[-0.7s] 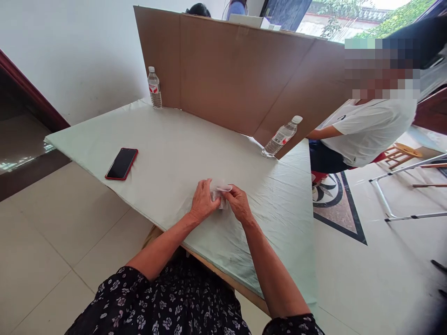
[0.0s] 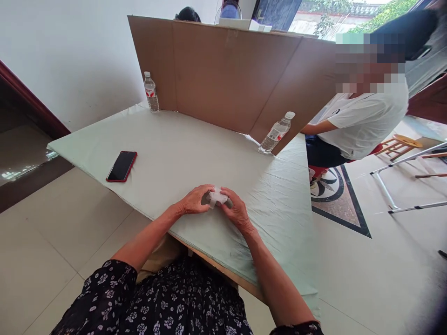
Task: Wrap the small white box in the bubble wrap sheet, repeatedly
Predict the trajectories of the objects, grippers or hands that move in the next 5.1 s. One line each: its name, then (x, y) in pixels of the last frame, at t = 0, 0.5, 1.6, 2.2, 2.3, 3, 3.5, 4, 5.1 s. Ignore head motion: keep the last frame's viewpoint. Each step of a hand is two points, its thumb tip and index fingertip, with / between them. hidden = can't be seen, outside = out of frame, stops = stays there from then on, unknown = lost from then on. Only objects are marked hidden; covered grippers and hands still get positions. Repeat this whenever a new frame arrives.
small white box with red print: (216, 199) (215, 202) (214, 197) (213, 198) (214, 196) (213, 193) (213, 193) (212, 192) (215, 188)
translucent bubble wrap sheet: (217, 197) (216, 197) (214, 194) (213, 198) (214, 196) (213, 193) (213, 193) (210, 192) (213, 189)
left hand: (207, 206)/(215, 192) (215, 201)/(213, 186) (214, 190)/(213, 188) (212, 188)/(213, 191) (210, 186)/(212, 189) (203, 187)/(202, 179) (202, 186)/(201, 177) (162, 209)/(152, 195) (142, 253)/(131, 238)
right hand: (220, 203)/(219, 194) (221, 193)/(217, 196) (215, 184)/(213, 187) (213, 204)/(214, 191) (215, 201)/(215, 189) (217, 200)/(229, 180) (215, 203)/(227, 180) (208, 200)/(216, 176) (211, 195)/(219, 176)

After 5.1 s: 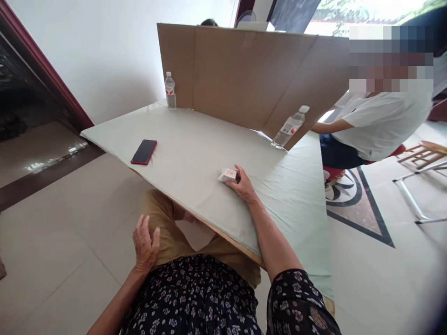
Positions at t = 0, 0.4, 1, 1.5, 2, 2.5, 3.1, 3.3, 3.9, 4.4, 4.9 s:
small white box with red print: (230, 175) (229, 176) (229, 177) (229, 178) (229, 178) (231, 181) (227, 182) (225, 183) (230, 182) stops
left hand: (161, 227)/(153, 213) (215, 181)/(217, 171) (219, 182)/(218, 167) (222, 185)/(225, 170) (224, 187)/(228, 172) (236, 175)/(233, 164) (228, 168)/(228, 169) (225, 167)/(224, 169) (224, 167)/(219, 163) (213, 171)/(213, 174) (213, 167)/(216, 161)
right hand: (226, 181)/(233, 164) (225, 183)/(231, 165) (225, 185)/(229, 165) (234, 177)/(231, 171) (232, 170)/(229, 172) (240, 153)/(238, 155) (237, 165)/(244, 166) (229, 174)/(237, 172) (245, 173)/(244, 178) (248, 175)/(247, 173) (252, 168)/(251, 166)

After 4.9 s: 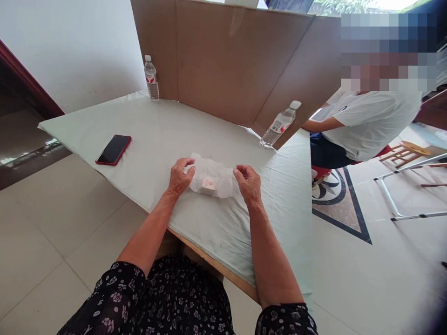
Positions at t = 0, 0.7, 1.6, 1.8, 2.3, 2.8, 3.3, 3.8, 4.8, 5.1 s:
small white box with red print: (208, 185) (208, 185) (253, 177) (253, 178) (254, 179) (254, 179) (254, 178) (206, 179) stops
translucent bubble wrap sheet: (212, 178) (207, 189) (209, 187) (209, 187) (208, 185) (209, 185) (209, 185) (209, 185) (210, 185) (211, 175)
left hand: (191, 168)/(194, 162) (195, 180)/(199, 174) (202, 199)/(204, 176) (203, 199)/(204, 176) (200, 202)/(201, 177) (205, 202)/(207, 183) (206, 197)/(206, 175) (205, 199)/(204, 171) (196, 204)/(202, 200) (202, 186)/(202, 188)
right hand: (233, 171)/(233, 168) (213, 193)/(217, 200) (250, 181)/(260, 169) (238, 175)/(241, 164) (209, 201)/(211, 178) (217, 189)/(219, 173) (249, 180)/(254, 172) (210, 188)/(206, 171) (210, 188)/(210, 169) (216, 182)/(213, 171)

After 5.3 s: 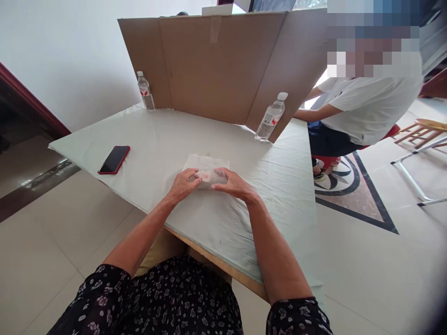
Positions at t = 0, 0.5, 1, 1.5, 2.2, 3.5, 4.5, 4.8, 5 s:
left hand: (200, 179)/(199, 181) (204, 174)/(201, 177) (205, 176)/(201, 177) (206, 175)/(201, 177) (186, 172)/(182, 171) (198, 172)/(196, 171) (205, 180)/(207, 180) stops
right hand: (211, 184)/(211, 173) (212, 174)/(215, 178) (213, 177)/(216, 180) (212, 172)/(210, 171) (203, 182)/(201, 179) (204, 182)/(203, 178) (217, 179)/(226, 166) (212, 174)/(221, 161) (208, 175)/(215, 161)

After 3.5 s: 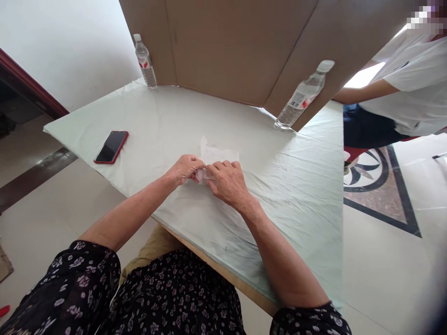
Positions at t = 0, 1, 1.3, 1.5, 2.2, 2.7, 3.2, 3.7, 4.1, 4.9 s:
translucent bubble wrap sheet: (215, 161) (222, 166) (220, 162) (217, 159) (214, 161) (215, 164) (214, 163) (215, 161) (214, 163) (208, 179)
left hand: (204, 167)/(202, 166) (212, 176)/(213, 176) (212, 176)/(214, 177) (212, 176)/(215, 175) (211, 178)/(217, 162) (210, 180)/(214, 172) (209, 180)/(219, 171) (209, 179)/(218, 170) (208, 176)/(207, 163) (204, 180)/(205, 175)
right hand: (210, 179)/(209, 174) (226, 175)/(238, 159) (220, 170)/(231, 154) (215, 171)/(225, 154) (223, 179)/(213, 158) (220, 163)/(227, 160) (215, 161)/(222, 163) (213, 153)/(215, 154) (211, 159)/(212, 160) (212, 189)/(207, 176)

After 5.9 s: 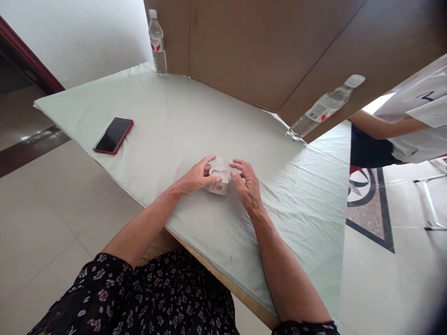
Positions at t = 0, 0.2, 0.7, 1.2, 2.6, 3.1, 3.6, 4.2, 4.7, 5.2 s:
small white box with red print: (219, 183) (218, 183) (217, 182) (217, 181) (218, 177) (222, 172) stops
left hand: (222, 178)/(216, 157) (222, 179)/(216, 157) (222, 176)/(218, 158) (215, 177)/(216, 158) (214, 167)/(216, 158) (209, 160)/(211, 154) (214, 178)/(213, 153) (213, 176)/(209, 150) (210, 162)/(205, 147) (216, 168)/(212, 159)
right hand: (230, 171)/(227, 166) (225, 173)/(219, 170) (224, 178)/(226, 162) (226, 171)/(229, 162) (224, 177)/(233, 155) (218, 180)/(226, 158) (223, 183)/(237, 156) (223, 177)/(232, 158) (241, 163)/(237, 152) (230, 165)/(229, 158)

